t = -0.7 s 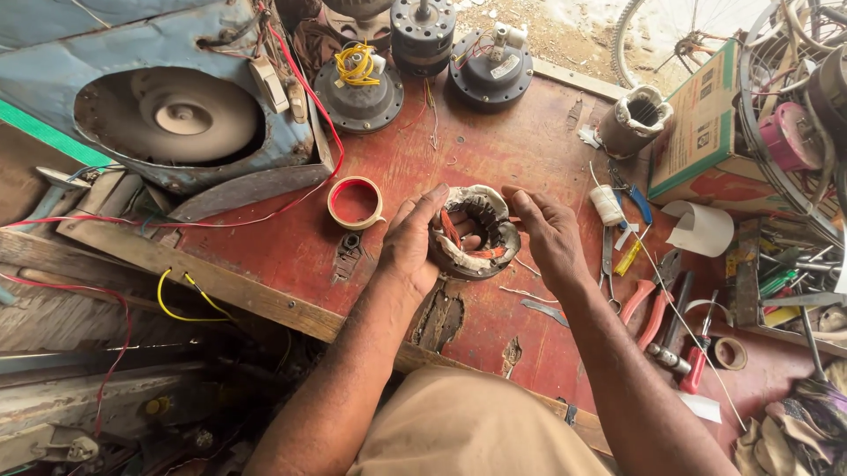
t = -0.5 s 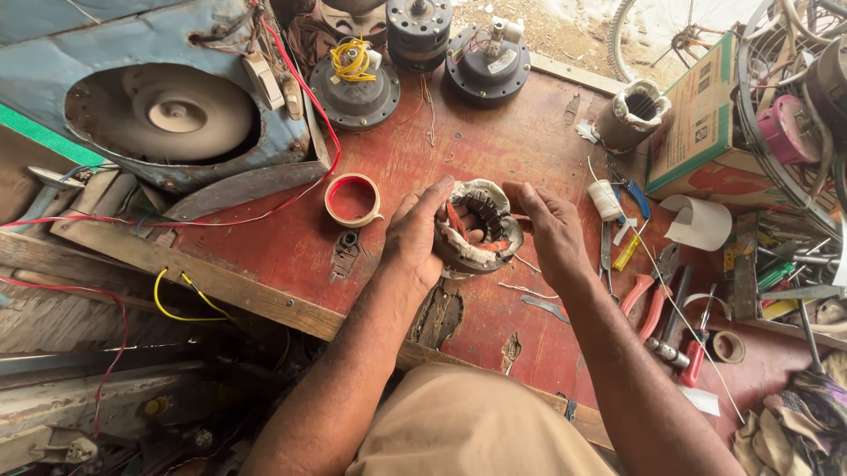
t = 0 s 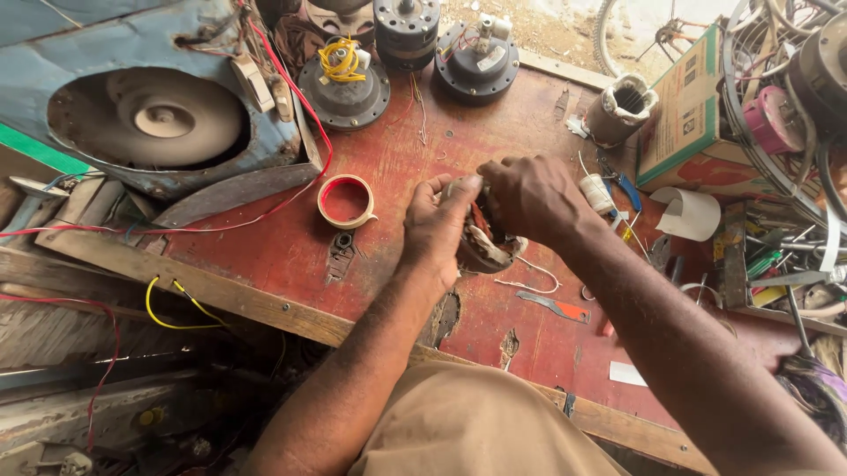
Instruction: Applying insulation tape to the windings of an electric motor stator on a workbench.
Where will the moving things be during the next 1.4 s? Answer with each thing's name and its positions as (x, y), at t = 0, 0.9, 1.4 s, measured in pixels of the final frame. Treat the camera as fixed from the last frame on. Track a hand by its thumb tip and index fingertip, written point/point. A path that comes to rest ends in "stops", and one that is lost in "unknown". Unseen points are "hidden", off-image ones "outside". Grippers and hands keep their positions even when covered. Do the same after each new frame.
right hand: (489, 189)/(492, 184) (505, 188)/(496, 167) (491, 179)/(495, 174)

